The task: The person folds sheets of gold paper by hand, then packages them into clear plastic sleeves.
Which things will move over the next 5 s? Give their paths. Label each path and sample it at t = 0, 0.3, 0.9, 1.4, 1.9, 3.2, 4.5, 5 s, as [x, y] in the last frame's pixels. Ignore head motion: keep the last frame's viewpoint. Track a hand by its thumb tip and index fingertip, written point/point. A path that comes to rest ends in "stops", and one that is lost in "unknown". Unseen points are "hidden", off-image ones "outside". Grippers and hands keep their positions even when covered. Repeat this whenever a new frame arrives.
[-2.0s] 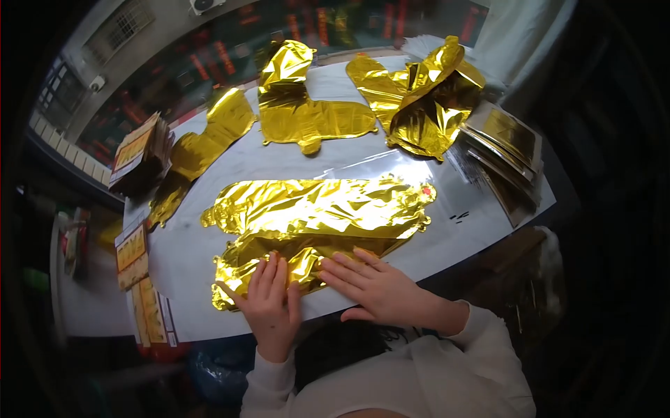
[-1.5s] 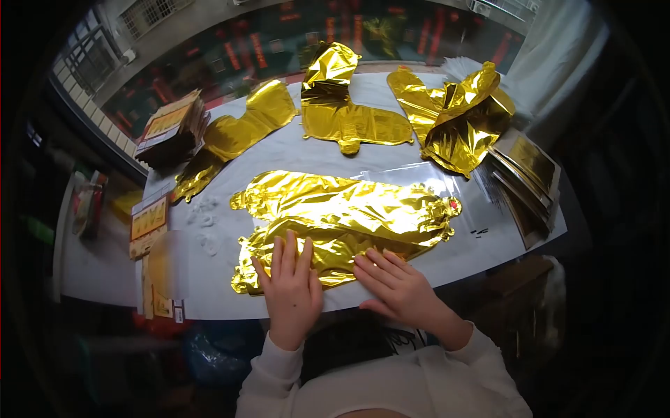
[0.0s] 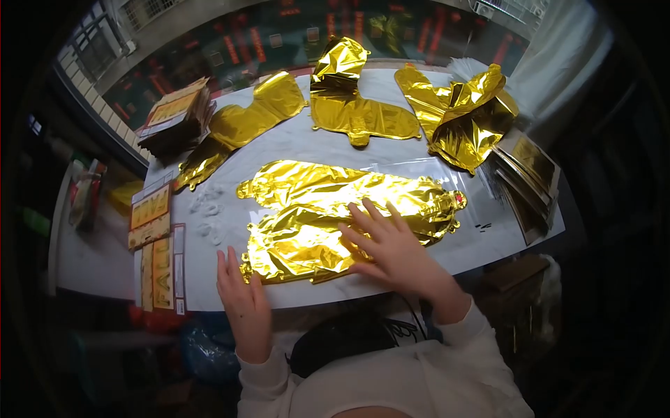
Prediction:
gold foil letter-shaped sheet: [345, 217] [345, 216] [345, 217] [344, 217] [349, 220] [356, 219] [357, 222] [363, 222]
left hand: [252, 278]/[231, 250] [252, 286]/[230, 257] [250, 295]/[230, 267] [286, 290]/[273, 257] [350, 274]/[332, 236] [340, 264]/[319, 228] [340, 266]/[334, 237] [341, 266]/[333, 236]
right hand: [352, 264]/[345, 222] [340, 214]/[332, 192] [340, 205]/[335, 194] [339, 204]/[334, 192] [340, 205]/[332, 188] [337, 294]/[334, 239] [409, 188]/[414, 184] [416, 193]/[420, 190]

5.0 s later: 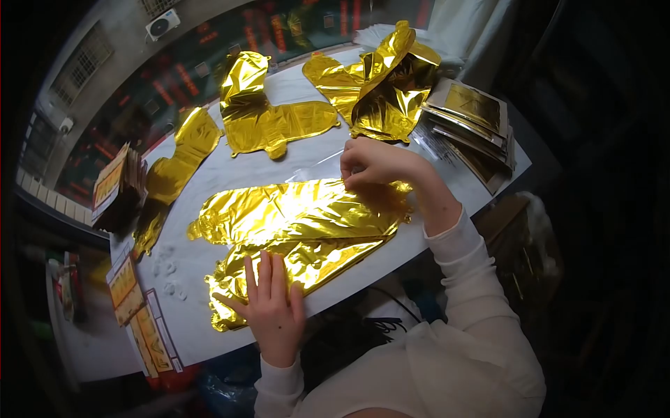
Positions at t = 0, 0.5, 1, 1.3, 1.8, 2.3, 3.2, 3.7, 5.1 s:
gold foil letter-shaped sheet: [300, 235] [289, 234] [287, 233] [286, 234] [289, 238] [288, 237] [292, 237] [290, 237] [284, 239]
left hand: [293, 285]/[276, 258] [295, 284]/[268, 258] [298, 283]/[263, 258] [301, 283]/[261, 258] [275, 288]/[254, 257] [248, 308]/[226, 283] [276, 300]/[248, 273] [285, 303]/[246, 275] [278, 305]/[255, 276]
right hand: [348, 185]/[351, 180] [356, 187]/[354, 179] [356, 188]/[356, 181] [348, 190]/[346, 180] [302, 332]/[282, 278] [304, 334]/[271, 301] [307, 337]/[281, 288] [306, 333]/[290, 275] [267, 235]/[270, 228]

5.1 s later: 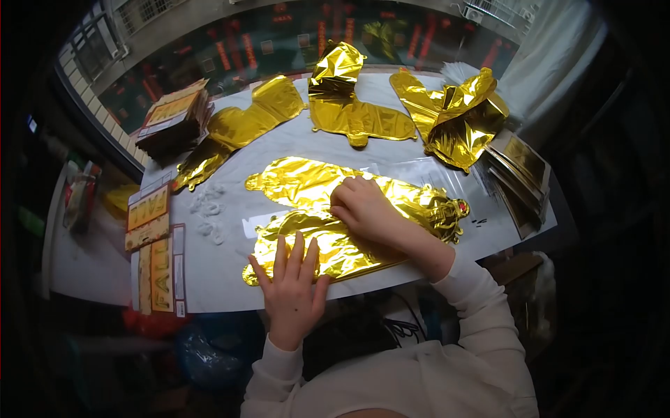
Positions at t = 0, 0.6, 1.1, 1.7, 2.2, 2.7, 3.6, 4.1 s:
left hand: [324, 276]/[312, 242] [313, 274]/[297, 239] [331, 267]/[319, 234] [332, 272]/[320, 236] [331, 268]/[318, 235] [334, 267]/[315, 235] [329, 263]/[308, 226] [329, 265]/[309, 224]
right hand: [333, 209]/[338, 204] [334, 209]/[337, 205] [331, 209]/[336, 205] [315, 296]/[313, 246] [385, 261]/[398, 215] [337, 261]/[327, 219] [340, 256]/[329, 218] [351, 276]/[348, 233]

